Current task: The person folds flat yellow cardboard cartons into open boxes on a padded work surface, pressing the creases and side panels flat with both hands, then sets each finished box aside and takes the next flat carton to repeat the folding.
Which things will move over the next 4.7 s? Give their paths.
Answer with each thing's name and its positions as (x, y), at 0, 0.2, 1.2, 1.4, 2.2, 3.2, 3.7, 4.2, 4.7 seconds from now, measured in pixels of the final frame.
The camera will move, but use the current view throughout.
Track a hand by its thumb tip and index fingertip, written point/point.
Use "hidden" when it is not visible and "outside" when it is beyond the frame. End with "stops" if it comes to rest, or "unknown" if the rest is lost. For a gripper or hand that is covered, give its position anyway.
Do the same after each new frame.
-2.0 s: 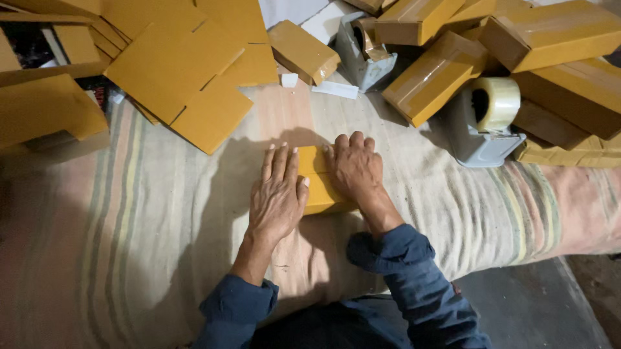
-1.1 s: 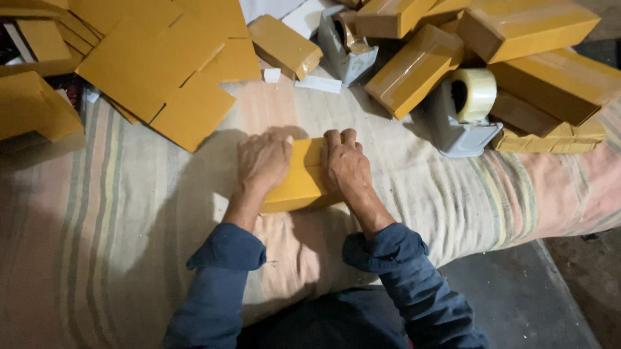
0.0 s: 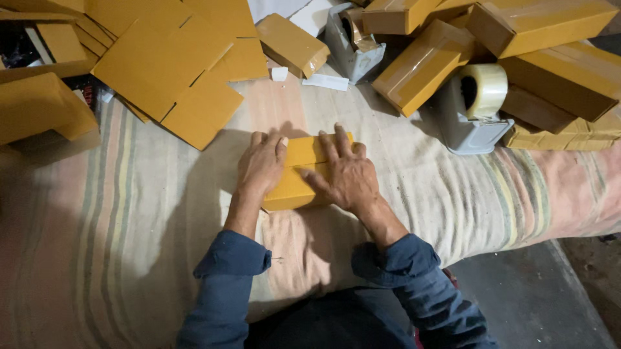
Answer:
left hand: (283, 141)/(279, 133) (284, 153)/(278, 127) (314, 170)/(299, 144) (318, 162)/(305, 135) (314, 160)/(306, 132) (292, 138)/(281, 155) (287, 135)/(278, 150) (293, 132)/(284, 137) (294, 136)/(280, 138)
right hand: (304, 173)/(325, 132) (311, 207)/(318, 138) (328, 198)/(326, 140) (320, 187)/(328, 147) (332, 170)/(339, 141) (304, 138)/(317, 144) (310, 135)/(322, 140) (300, 141)/(314, 142) (306, 135)/(323, 141)

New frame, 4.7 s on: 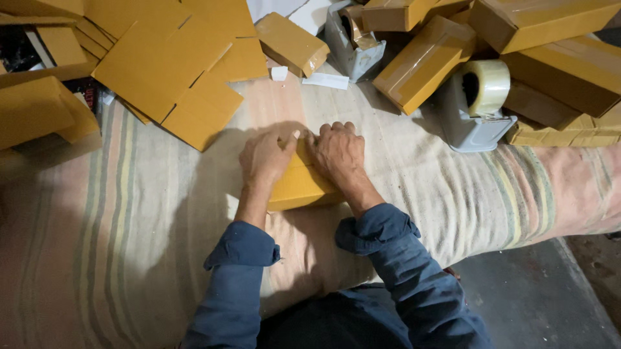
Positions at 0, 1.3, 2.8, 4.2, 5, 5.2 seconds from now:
left hand: (294, 135)/(281, 137) (318, 203)/(295, 153) (305, 165)/(288, 137) (292, 141)/(276, 132) (296, 150)/(295, 137) (296, 144)/(290, 143)
right hand: (306, 135)/(324, 140) (314, 209)/(312, 137) (311, 184)/(325, 141) (313, 136)/(326, 138) (301, 149)/(307, 145) (304, 143)/(316, 141)

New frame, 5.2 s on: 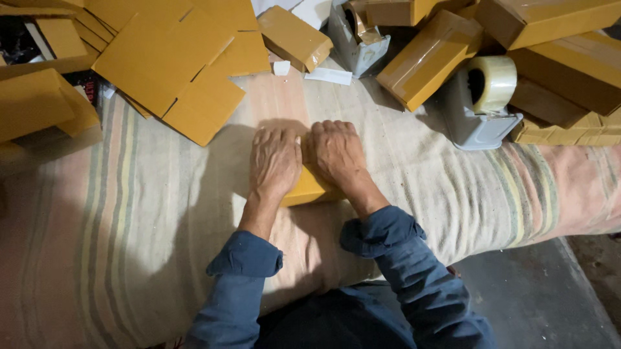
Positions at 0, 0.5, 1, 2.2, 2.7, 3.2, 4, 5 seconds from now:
yellow cardboard box: (308, 169) (307, 169) (306, 169) (308, 169) (309, 166) (310, 166) (309, 181) (306, 154)
left hand: (298, 140)/(292, 139) (300, 141)/(290, 141) (296, 147)/(291, 128) (305, 150)/(291, 120) (303, 207)/(300, 146) (296, 201)/(274, 143) (243, 138)/(280, 144) (277, 121)/(255, 121)
right hand: (306, 139)/(318, 137) (311, 135)/(324, 135) (306, 142)/(310, 135) (319, 204)/(310, 135) (334, 202)/(313, 135) (343, 201)/(326, 145) (354, 137)/(335, 148) (341, 112)/(342, 110)

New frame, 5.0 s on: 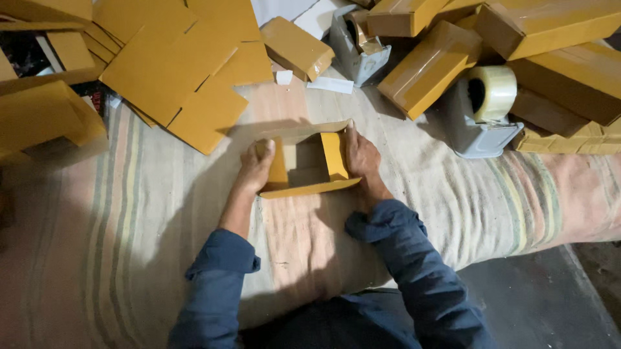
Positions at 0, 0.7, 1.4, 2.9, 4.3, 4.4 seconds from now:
yellow cardboard box: (308, 161) (311, 172) (313, 177) (314, 179) (318, 205) (320, 204)
left hand: (279, 129)/(258, 128) (279, 148)/(265, 124) (286, 169)/(281, 142) (290, 147)/(277, 135) (303, 183)/(291, 180) (292, 183)/(284, 180)
right hand: (342, 120)/(343, 117) (346, 151)/(347, 127) (351, 166)/(343, 150) (329, 160)/(344, 134) (332, 179)/(341, 156) (349, 176)/(358, 154)

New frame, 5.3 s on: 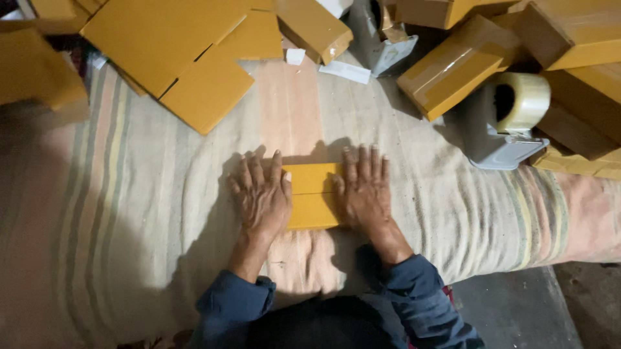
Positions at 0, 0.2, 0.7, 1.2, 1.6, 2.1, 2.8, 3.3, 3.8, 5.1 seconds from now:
left hand: (287, 177)/(274, 154) (318, 176)/(308, 148) (315, 193)/(307, 162) (303, 223)/(308, 190) (312, 214)/(310, 182) (316, 201)/(296, 173) (310, 156)/(300, 157) (306, 160)/(305, 153) (307, 162)/(307, 151) (320, 212)/(309, 168)
right hand: (335, 177)/(349, 147) (320, 181)/(331, 152) (316, 217)/(320, 180) (329, 228)/(322, 191) (327, 215)/(323, 183) (322, 219)/(341, 178) (313, 156)/(323, 159) (311, 169)/(315, 158) (314, 164)/(320, 161) (321, 211)/(331, 159)

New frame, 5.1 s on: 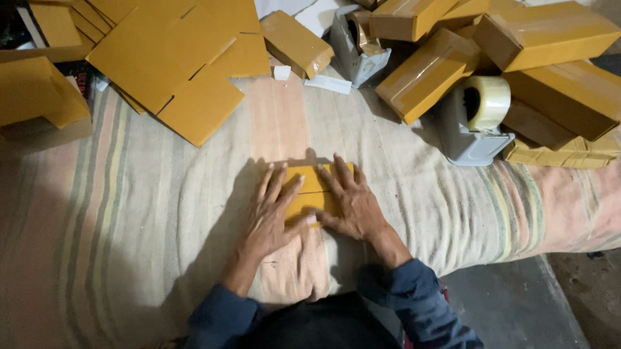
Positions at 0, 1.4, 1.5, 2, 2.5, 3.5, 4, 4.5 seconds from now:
left hand: (312, 216)/(299, 174) (307, 223)/(294, 182) (310, 216)/(289, 178) (299, 172)/(289, 157) (297, 162)/(287, 162) (297, 167)/(288, 167) (295, 174)/(271, 157) (286, 197)/(261, 171)
right hand: (313, 215)/(320, 164) (316, 223)/(324, 178) (316, 219)/(327, 179) (304, 178)/(309, 154) (319, 166)/(326, 166) (318, 164)/(328, 165) (325, 166)/(334, 163) (351, 185)/(352, 165)

